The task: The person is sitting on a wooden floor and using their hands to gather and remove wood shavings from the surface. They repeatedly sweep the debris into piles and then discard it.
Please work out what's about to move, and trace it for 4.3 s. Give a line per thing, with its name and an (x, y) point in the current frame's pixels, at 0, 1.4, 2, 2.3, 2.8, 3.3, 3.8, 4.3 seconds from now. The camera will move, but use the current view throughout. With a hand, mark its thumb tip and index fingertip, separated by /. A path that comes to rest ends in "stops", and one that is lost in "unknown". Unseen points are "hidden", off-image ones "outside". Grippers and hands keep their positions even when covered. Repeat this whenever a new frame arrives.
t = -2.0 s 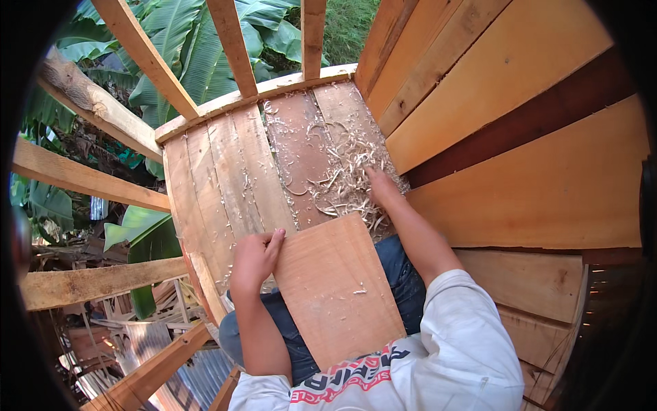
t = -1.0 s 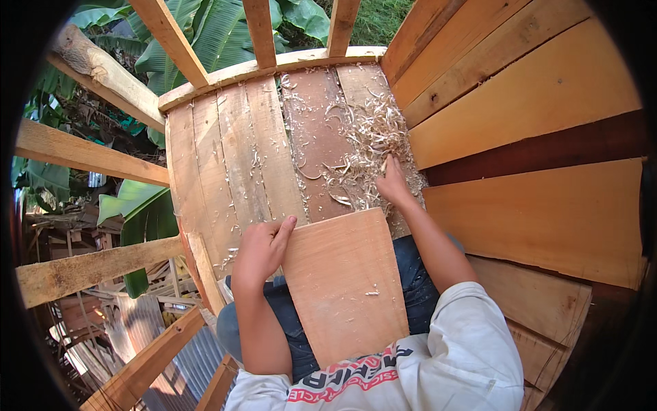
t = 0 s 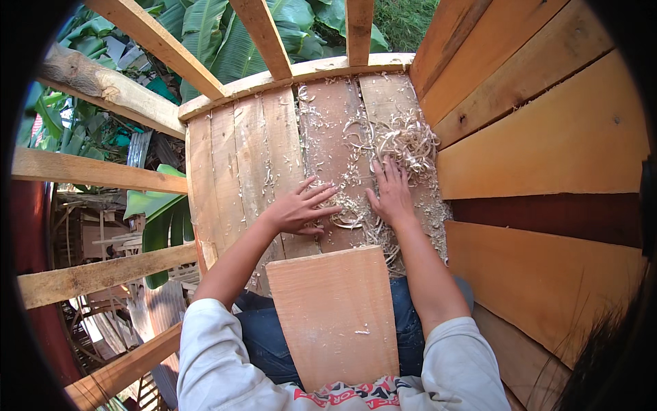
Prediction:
left hand: (323, 231)/(342, 207) (303, 98)/(297, 91) (297, 103)/(293, 96) (295, 114)/(293, 110) (293, 98)/(289, 98) (297, 99)/(284, 100) (290, 101)/(283, 92) (325, 116)/(309, 97)

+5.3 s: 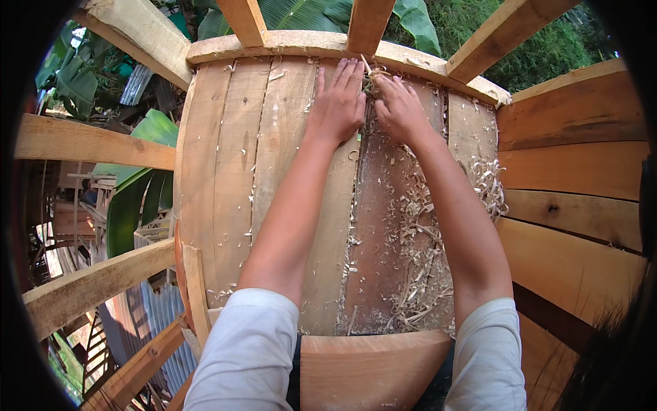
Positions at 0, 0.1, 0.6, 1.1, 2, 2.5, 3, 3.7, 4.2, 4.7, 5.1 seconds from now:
small tuft of wood shavings: (371, 78) (369, 81) (368, 87) (365, 90) (364, 94) (361, 78) (358, 72) (367, 72) hidden hidden hidden
left hand: (363, 92)/(359, 63) (358, 94)/(355, 66) (363, 95)/(364, 74) (359, 98)/(358, 76) (356, 91)/(352, 86) (364, 101)/(360, 86) (371, 107)/(367, 81) (362, 101)/(362, 66) (364, 107)/(366, 65) (350, 95)/(349, 73) (355, 116)/(349, 112)
right hand: (377, 100)/(378, 72) (376, 105)/(372, 76) (376, 106)/(374, 92) (380, 107)/(370, 88) (372, 110)/(368, 97) (380, 93)/(374, 76) (391, 102)/(394, 75) (378, 82)/(377, 67) (405, 132)/(412, 94) (387, 239)/(395, 207) (385, 238)/(395, 204)

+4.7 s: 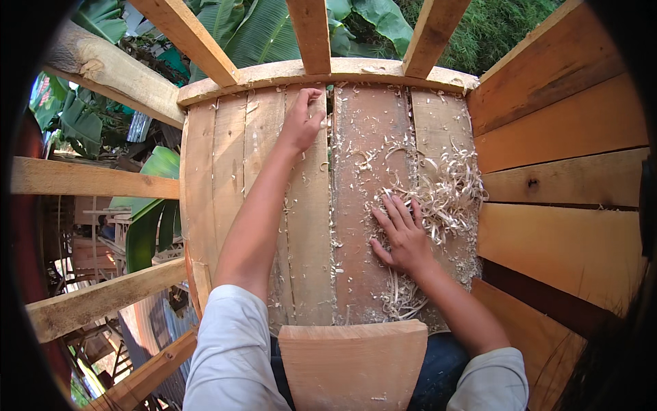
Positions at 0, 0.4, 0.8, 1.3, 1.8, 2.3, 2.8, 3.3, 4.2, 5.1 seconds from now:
large pile of curly wood shavings: (448, 191) (448, 191) (448, 191) (448, 191) (448, 191) (463, 202) (455, 187) stops
handful of long wood shavings: (402, 296) (402, 296) (402, 296) (402, 296) (402, 296) (402, 296) (397, 267) (394, 248) (374, 207) (323, 156)
left hand: (321, 112)/(317, 92) (329, 130)/(324, 128) (360, 164)/(369, 145) (364, 169)/(372, 146) (336, 213)/(337, 177) (337, 295)/(336, 251) (292, 303)/(284, 269) (292, 281)/(287, 258) (296, 276)/(291, 258) (305, 276)/(296, 262)
right hand: (374, 239)/(377, 208) (371, 238)/(376, 205) (371, 237)/(376, 205) (371, 236)/(375, 204) (371, 235)/(377, 203) (434, 211)/(432, 191) (406, 302)/(410, 292) (391, 293)/(392, 290) (393, 249)/(396, 251) (354, 177)/(351, 147)

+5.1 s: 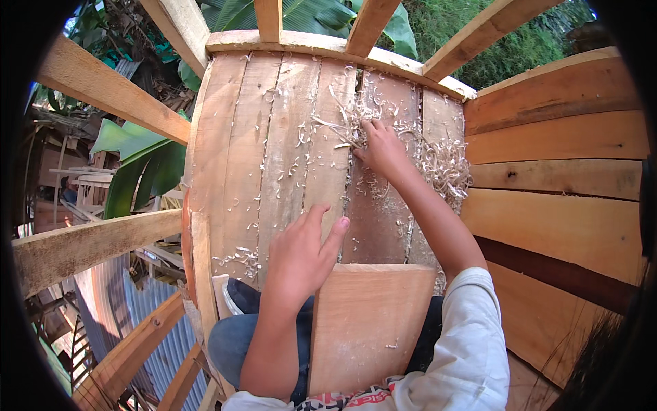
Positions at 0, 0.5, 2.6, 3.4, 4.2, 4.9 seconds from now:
handful of long wood shavings: (351, 123) (354, 97) (375, 84) (383, 84) (362, 80) (365, 74)
left hand: (344, 220)/(324, 211) (349, 229)/(327, 215) (352, 101)/(353, 81) (341, 109)/(338, 78) (348, 127)/(340, 93) (352, 129)/(340, 85)
right hand: (363, 149)/(364, 123) (369, 98)/(371, 85) unknown

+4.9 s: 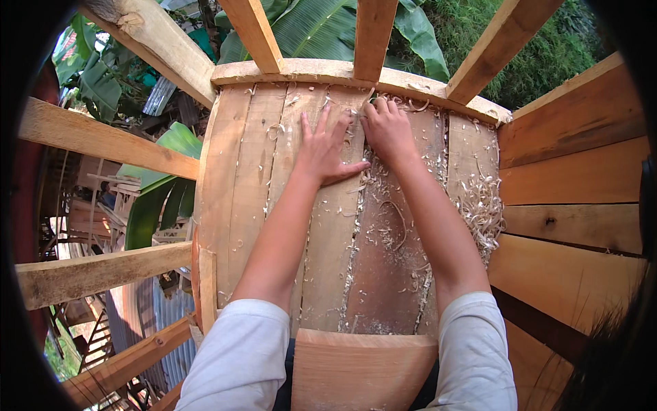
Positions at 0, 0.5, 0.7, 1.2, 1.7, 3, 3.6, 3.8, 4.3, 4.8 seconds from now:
large pile of curly wood shavings: (481, 208) (481, 208) (481, 208) (481, 208) (468, 219) (408, 252) (427, 147) (418, 176) (456, 202) (459, 196)
handful of long wood shavings: (372, 103) (398, 121) (443, 10) hidden hidden hidden hidden hidden hidden hidden
left hand: (367, 165)/(351, 116) (365, 164)/(341, 114) (371, 164)/(350, 115) (368, 161)/(348, 113) (367, 160)/(349, 115) (329, 286)/(306, 245) (333, 293)/(309, 252) (331, 289)/(306, 251) (333, 291)/(309, 249) (335, 292)/(312, 255)
right hand: (366, 123)/(369, 106) (403, 133)/(413, 132) (428, 20)/(439, 9) (423, 138)/(418, 114) (430, 243)/(460, 204) (411, 250)/(416, 231) (424, 157)/(429, 144) (423, 179)/(434, 163) (461, 233)/(470, 225) (422, 244)/(426, 218)

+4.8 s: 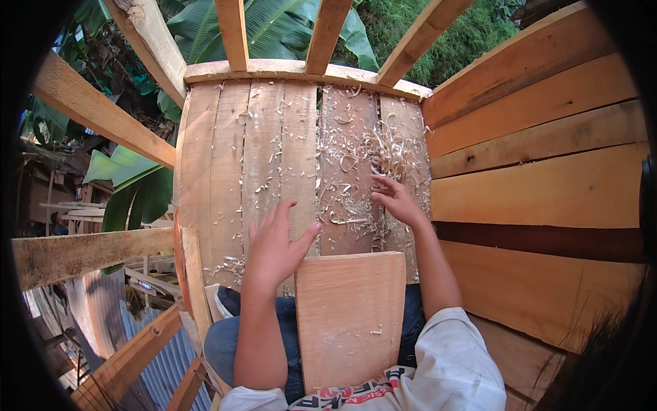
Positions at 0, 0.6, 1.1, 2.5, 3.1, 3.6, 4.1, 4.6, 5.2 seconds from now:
large pile of curly wood shavings: (396, 156) (407, 148) (413, 139) (341, 158) stops
left hand: (317, 225)/(292, 204) (315, 229)/(292, 207) (317, 230)/(294, 208) (311, 233)/(287, 212) (321, 231)/(296, 212) (326, 227)/(299, 209) (336, 226)/(308, 207) (329, 225)/(303, 208) (325, 229)/(300, 209)
right hand: (373, 197)/(372, 178) (391, 183)/(400, 170) (404, 162)/(414, 138) (366, 118)/(368, 108) (350, 115)/(370, 99) (349, 195)/(351, 166) (354, 219)/(353, 188) (367, 202)/(361, 194) (382, 185)/(398, 166)

